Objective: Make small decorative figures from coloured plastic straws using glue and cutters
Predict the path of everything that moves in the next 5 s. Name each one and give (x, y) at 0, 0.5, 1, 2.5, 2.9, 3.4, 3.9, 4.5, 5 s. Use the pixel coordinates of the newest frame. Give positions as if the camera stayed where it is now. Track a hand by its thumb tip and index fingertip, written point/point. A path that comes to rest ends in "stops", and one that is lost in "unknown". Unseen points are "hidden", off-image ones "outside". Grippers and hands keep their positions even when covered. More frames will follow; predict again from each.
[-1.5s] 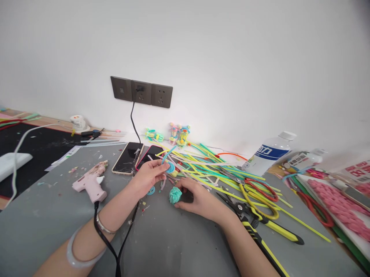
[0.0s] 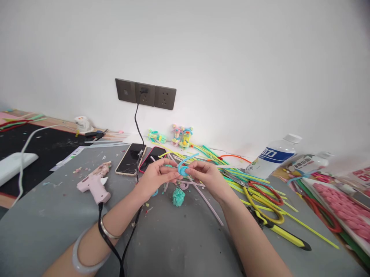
teal straw bundle: (179, 197) (179, 197) (182, 182) (179, 175) (179, 175) (176, 176) (176, 178) (176, 177) (179, 175)
blue straw spiral with tail: (183, 171) (191, 170) (195, 170) (186, 175) (185, 172) (179, 168) (184, 171) stops
left hand: (181, 172)/(176, 167) (179, 215)/(182, 188) (183, 191)/(189, 179) (176, 178)/(184, 170) (179, 179)/(182, 169) (175, 174)/(184, 171) (175, 175)/(181, 172) (175, 172)/(182, 171) (179, 171)/(181, 170)
right hand: (184, 169)/(188, 173) (193, 170)/(195, 174) (197, 170)/(199, 175) (187, 175)/(191, 180) (188, 171)/(195, 173) (193, 163)/(189, 160) (182, 175)/(181, 165) (182, 175)/(182, 169) (181, 176)/(181, 170)

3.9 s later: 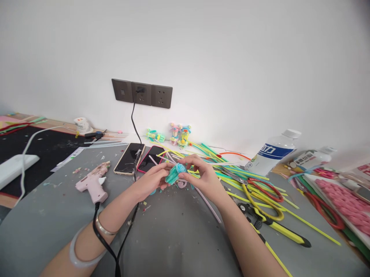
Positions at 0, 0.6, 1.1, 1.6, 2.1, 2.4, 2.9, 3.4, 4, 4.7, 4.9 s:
teal straw bundle: (172, 176) (173, 175) (175, 174) (173, 174) (175, 177) (173, 177) (173, 176) (173, 178) (169, 169) stops
blue straw spiral with tail: (180, 169) (181, 170) (180, 170) (174, 170) (180, 175) (175, 178) (176, 180) (177, 182) (173, 173) stops
left hand: (171, 174)/(178, 170) (172, 170)/(179, 170) (175, 169)/(178, 169) (174, 168)/(177, 170) (178, 170)/(179, 173) (182, 175)/(179, 174) (182, 179)/(181, 174) (182, 186)/(184, 174) (178, 169)/(176, 166) (178, 173)/(171, 163) (179, 174)/(172, 164)
right hand: (178, 173)/(178, 164) (179, 174)/(179, 167) (177, 174)/(177, 168) (183, 164)/(176, 163) (181, 166)/(183, 171) (180, 168)/(183, 175) (182, 165)/(184, 173) (182, 165)/(184, 174) (184, 163)/(185, 172) (195, 158)/(184, 169) (198, 155)/(194, 164)

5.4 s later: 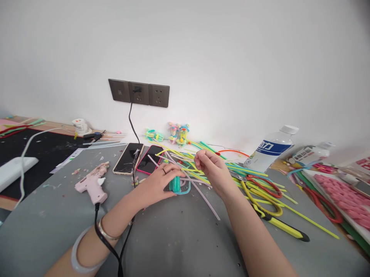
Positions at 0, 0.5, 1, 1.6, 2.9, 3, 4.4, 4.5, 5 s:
teal straw bundle: (176, 185) (167, 216) (132, 266) (166, 203) (182, 179) (185, 179) (177, 187) (176, 188) (175, 191)
blue straw spiral with tail: (177, 192) (174, 204) (136, 248) (167, 192) (183, 179) (187, 180) (175, 202) stops
left hand: (176, 192)/(186, 179) (182, 220)/(192, 184) (173, 170)/(165, 177) (164, 160)/(160, 175) (170, 164)/(175, 176) (173, 166)/(181, 176) (182, 197)/(180, 188) (181, 196)/(179, 189) (180, 200)/(177, 193)
right hand: (198, 152)/(198, 161) (191, 157)/(194, 167) (169, 213)/(166, 214) (177, 189)/(178, 196) (195, 167)/(193, 170) (195, 168)/(193, 171) (186, 201)/(187, 202) (186, 199)/(188, 200) (187, 198)/(192, 200)

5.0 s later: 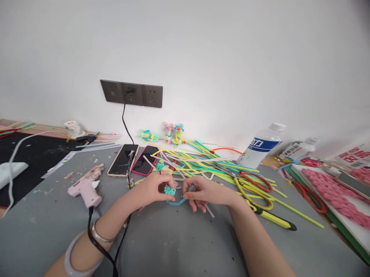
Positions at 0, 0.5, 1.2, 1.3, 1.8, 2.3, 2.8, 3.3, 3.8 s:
left hand: (176, 199)/(172, 193) (169, 188)/(180, 175) (176, 179)/(178, 178) (176, 177)/(177, 178) (176, 178)/(171, 181) (176, 180)/(173, 183) (157, 160)/(161, 171) (157, 158)/(151, 162) (165, 168)/(169, 173)
right hand: (182, 197)/(187, 198) (182, 191)/(186, 194) (177, 175)/(179, 180) (174, 174)/(177, 178) (175, 175)/(175, 180) (176, 177)/(177, 177) (188, 161)/(183, 170) (193, 157)/(190, 163) (191, 158)/(188, 164)

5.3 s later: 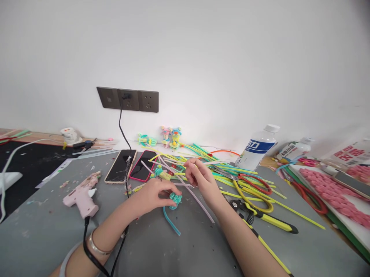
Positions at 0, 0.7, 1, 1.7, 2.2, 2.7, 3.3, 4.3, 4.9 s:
teal straw bundle: (175, 200) (169, 199) (170, 201) (169, 202) (165, 191) (165, 192) (164, 195) (165, 191) (165, 195)
blue straw spiral with tail: (168, 210) (167, 210) (168, 211) (171, 213) (168, 201) (165, 207) (163, 205) (166, 202) (162, 209)
pair of pale pink straws: (190, 190) (190, 190) (190, 190) (190, 190) (190, 190) (181, 178) (188, 166) (209, 141) (193, 141)
left hand: (177, 205)/(180, 198) (177, 207)/(173, 197) (178, 207)/(172, 203) (177, 196)/(170, 194) (170, 180)/(165, 182) (172, 196)/(171, 194) (174, 197)/(170, 195) (172, 190)/(171, 189) (176, 207)/(178, 192)
right hand: (189, 162)/(187, 168) (194, 160)/(190, 166) (193, 160)/(190, 166) (195, 160)/(192, 162) (180, 177)/(188, 184) (188, 184)/(186, 186) (190, 164)/(191, 168) (211, 152)/(208, 155) (201, 160)/(195, 165)

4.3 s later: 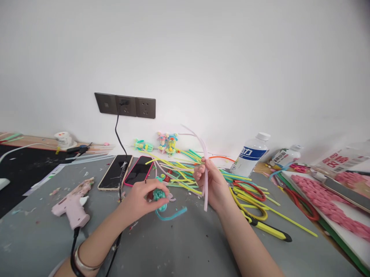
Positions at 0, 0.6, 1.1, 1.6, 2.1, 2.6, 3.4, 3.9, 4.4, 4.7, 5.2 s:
blue straw spiral with tail: (161, 211) (156, 218) (155, 216) stops
pair of pale pink straws: (204, 148) (188, 148) (159, 179) (154, 176) (161, 173) (161, 178) (172, 170) (177, 168) (180, 175) (182, 156) (183, 158)
left hand: (167, 198)/(167, 197) (170, 216)/(173, 200) (147, 172)/(152, 177) (135, 162)/(144, 161) (130, 161)/(139, 157) (129, 161)/(140, 158) (134, 162)/(140, 163) (140, 163)/(140, 167) (133, 160)/(135, 162) (148, 168)/(147, 172) (170, 196)/(170, 205)
right hand: (206, 159)/(203, 162) (195, 167)/(190, 172) (176, 186)/(174, 195) (180, 185)/(176, 195) (184, 181)/(184, 192) (185, 185)/(183, 197) (194, 174)/(204, 187) (197, 171)/(198, 181) (195, 190)/(201, 200) (196, 179)/(200, 185) (185, 180)/(188, 185)

